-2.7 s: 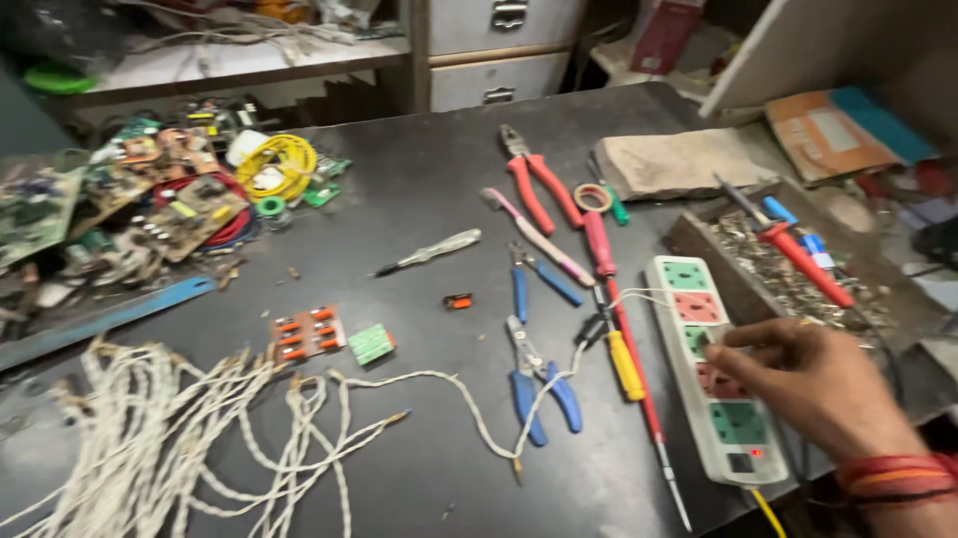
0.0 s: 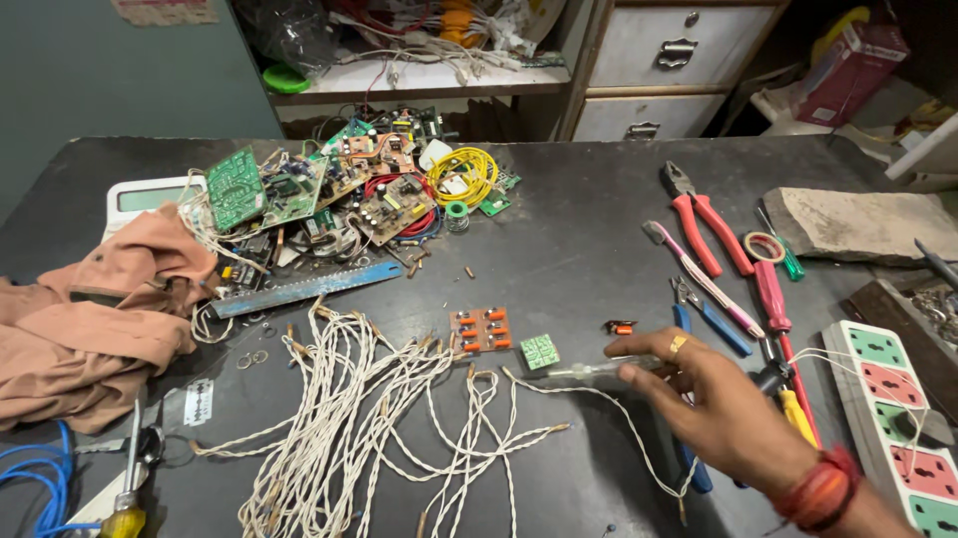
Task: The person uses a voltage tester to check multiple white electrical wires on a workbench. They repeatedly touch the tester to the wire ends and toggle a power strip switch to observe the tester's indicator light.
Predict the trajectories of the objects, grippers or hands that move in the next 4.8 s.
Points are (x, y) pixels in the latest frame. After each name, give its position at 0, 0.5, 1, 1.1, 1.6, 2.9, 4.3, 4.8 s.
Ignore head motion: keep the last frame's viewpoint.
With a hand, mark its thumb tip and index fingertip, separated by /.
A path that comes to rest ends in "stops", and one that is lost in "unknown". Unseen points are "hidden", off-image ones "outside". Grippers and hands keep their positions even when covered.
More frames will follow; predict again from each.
clear voltage tester screwdriver: (591, 369) (643, 335) (758, 317) (740, 366) (661, 269) (608, 313) (726, 334) (668, 336)
white twisted wire string: (501, 433) (501, 433) (501, 433) (501, 433) (501, 433) (501, 433) (563, 399) (559, 390)
blue-handled wire stripper: (692, 441) (692, 441) (692, 441) (692, 441) (697, 331) (698, 298) stops
right hand: (625, 374)/(609, 349) (691, 338)/(684, 332) (734, 355)/(742, 361) (699, 387)/(738, 396) (640, 303)/(654, 289) (584, 329)/(616, 328) (710, 358)/(733, 361) (633, 359)/(648, 372)

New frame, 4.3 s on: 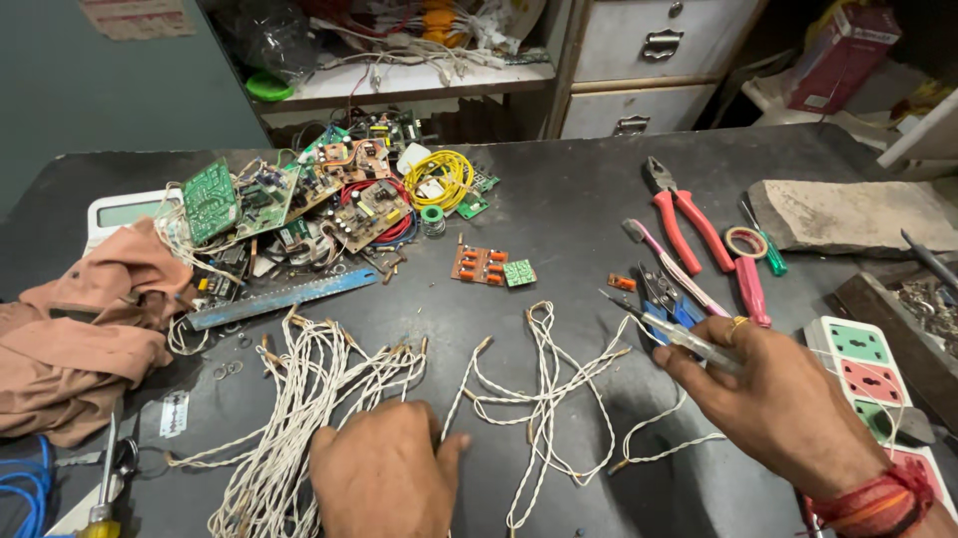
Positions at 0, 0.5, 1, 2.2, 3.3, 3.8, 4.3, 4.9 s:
clear voltage tester screwdriver: (677, 335) (619, 341) (626, 357) (613, 349) (635, 336) (669, 337) (652, 355) (615, 366)
white twisted wire string: (548, 400) (542, 382) (551, 379) (547, 380) (545, 386) (558, 397) (549, 395) (555, 389)
left hand: (461, 444)/(426, 442) (500, 434)/(487, 423) (562, 449)/(533, 423) (551, 423)/(537, 387) (516, 391)/(509, 381) (527, 390)/(519, 381) (523, 394)/(517, 388) (519, 411)/(517, 405)
right hand: (664, 360)/(691, 361) (588, 363)/(608, 375) (568, 380)/(557, 392) (573, 382)/(571, 390) (678, 321)/(670, 298) (763, 296)/(773, 290) (735, 338)/(744, 335) (691, 343)/(703, 342)

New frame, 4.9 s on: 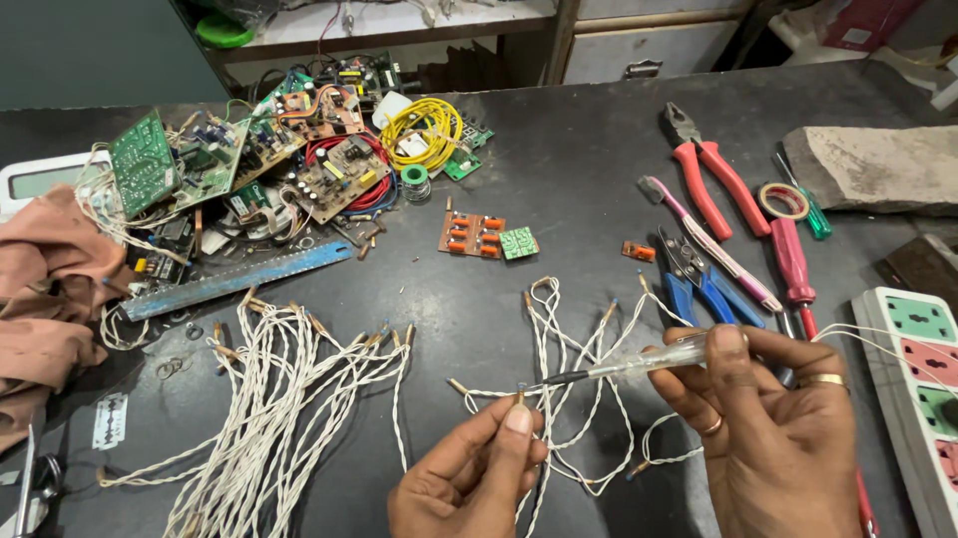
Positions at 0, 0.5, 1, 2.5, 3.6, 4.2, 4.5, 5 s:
clear voltage tester screwdriver: (636, 363) (637, 369) (638, 367) (628, 364) (635, 366) (639, 369) (641, 367) (610, 368)
left hand: (520, 416)/(517, 405) (522, 413)/(516, 404) (520, 408)/(513, 400) (513, 410)/(501, 396) (511, 394)/(495, 390) (507, 398)/(493, 385) (509, 398)/(499, 390) (493, 394)/(497, 391)
right hand: (736, 340)/(748, 335) (731, 339)/(746, 343) (727, 343)/(750, 344) (745, 352)/(767, 355) (774, 349)/(806, 344) (725, 353)/(793, 345) (730, 351)/(799, 348) (698, 363)/(732, 363)

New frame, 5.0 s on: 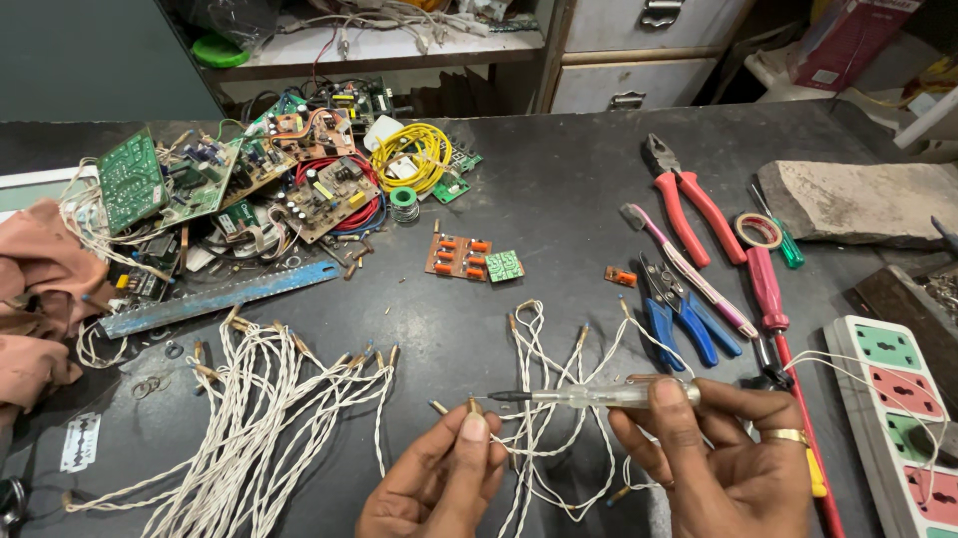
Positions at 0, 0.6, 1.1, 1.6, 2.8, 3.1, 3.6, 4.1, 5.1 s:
clear voltage tester screwdriver: (590, 395) (590, 391) (594, 389) (601, 394) (651, 455) (653, 454) (655, 453) (718, 403) (683, 404)
left hand: (474, 420)/(478, 417) (475, 416)/(460, 407) (477, 418)/(461, 407) (484, 423)/(461, 403) (549, 457)/(547, 432) (560, 456)/(552, 438) (554, 455)/(546, 450) (534, 448)/(528, 446) (536, 453)/(525, 452)
right hand: (674, 390)/(708, 390) (695, 388)/(717, 382) (684, 388)/(723, 375) (704, 390)/(736, 375) (592, 455)/(577, 431) (597, 445)/(594, 434) (608, 433)/(605, 421) (793, 352)/(826, 324) (770, 359)/(834, 363)

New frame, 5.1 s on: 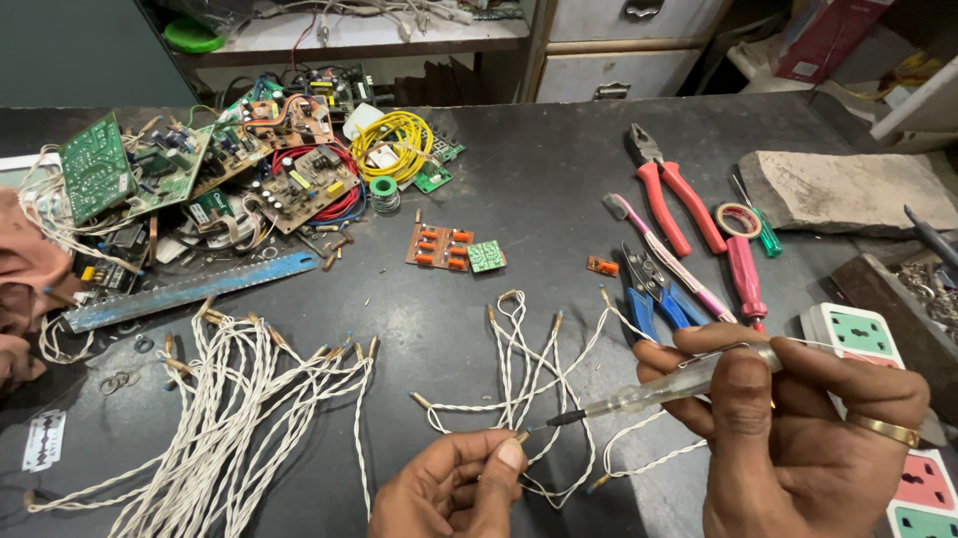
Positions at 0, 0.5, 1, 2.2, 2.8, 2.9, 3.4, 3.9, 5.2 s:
clear voltage tester screwdriver: (656, 392) (650, 395) (645, 401) (637, 405) (630, 406) (625, 393) (639, 422) (640, 412) outside
left hand: (512, 442)/(502, 442) (514, 441)/(505, 448) (509, 438)/(507, 427) (505, 446)/(503, 433) (502, 454)/(497, 445) (511, 450)/(506, 442) (526, 467)/(514, 460) (526, 475)/(513, 466) (523, 464)/(505, 450)
right hand: (741, 347)/(804, 350) (732, 350)/(800, 355) (720, 349)/(794, 371) (698, 349)/(741, 368) (726, 374)/(717, 339) (750, 355)/(691, 328) (774, 357)/(750, 382) (756, 350)/(731, 362) outside

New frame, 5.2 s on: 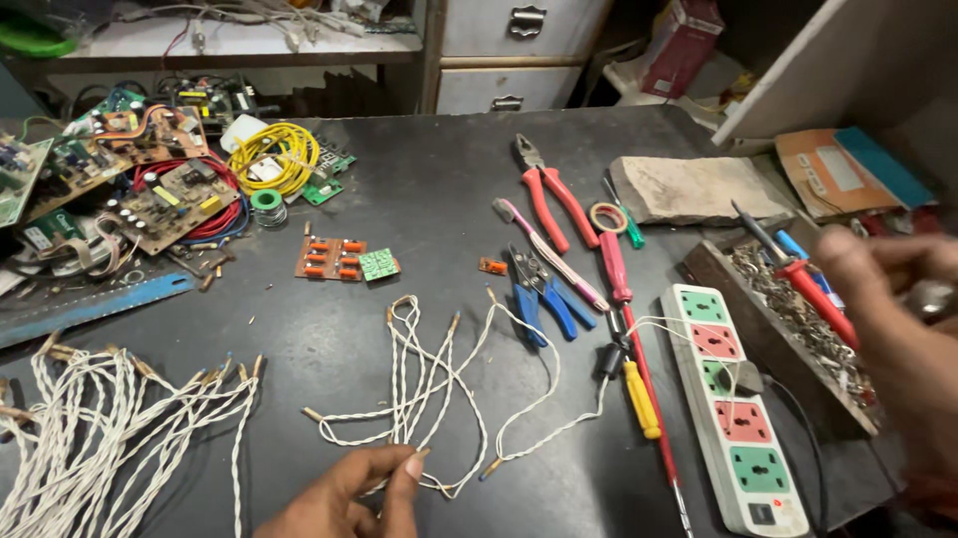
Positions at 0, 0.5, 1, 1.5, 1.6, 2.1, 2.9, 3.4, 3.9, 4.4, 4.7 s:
clear voltage tester screwdriver: (928, 299) (830, 379) (860, 391) (863, 391) (861, 393) (843, 315) (523, 418) (520, 419) (533, 406) stops
thin white power lead with black module: (659, 321) (683, 325) (681, 331) (681, 330) (679, 331) (654, 324) stops
left hand: (413, 460)/(396, 449) (400, 453)/(390, 451) (403, 455)/(386, 448) (403, 454)/(389, 451) (403, 456)/(387, 451) (409, 479)/(401, 471) (418, 471)/(411, 463) (416, 471)/(409, 463) (425, 469)/(418, 464) (434, 472)/(427, 464) (433, 481)/(421, 473)
right hand: (826, 264)/(832, 289) (752, 368)/(760, 375) (775, 396)/(787, 398) (781, 406)/(794, 402) (782, 407)/(794, 401) (840, 275)/(796, 307) (664, 367)/(625, 393) (654, 364)/(616, 390) (633, 349)/(596, 364) (635, 346)/(590, 351) (633, 349)/(587, 355)

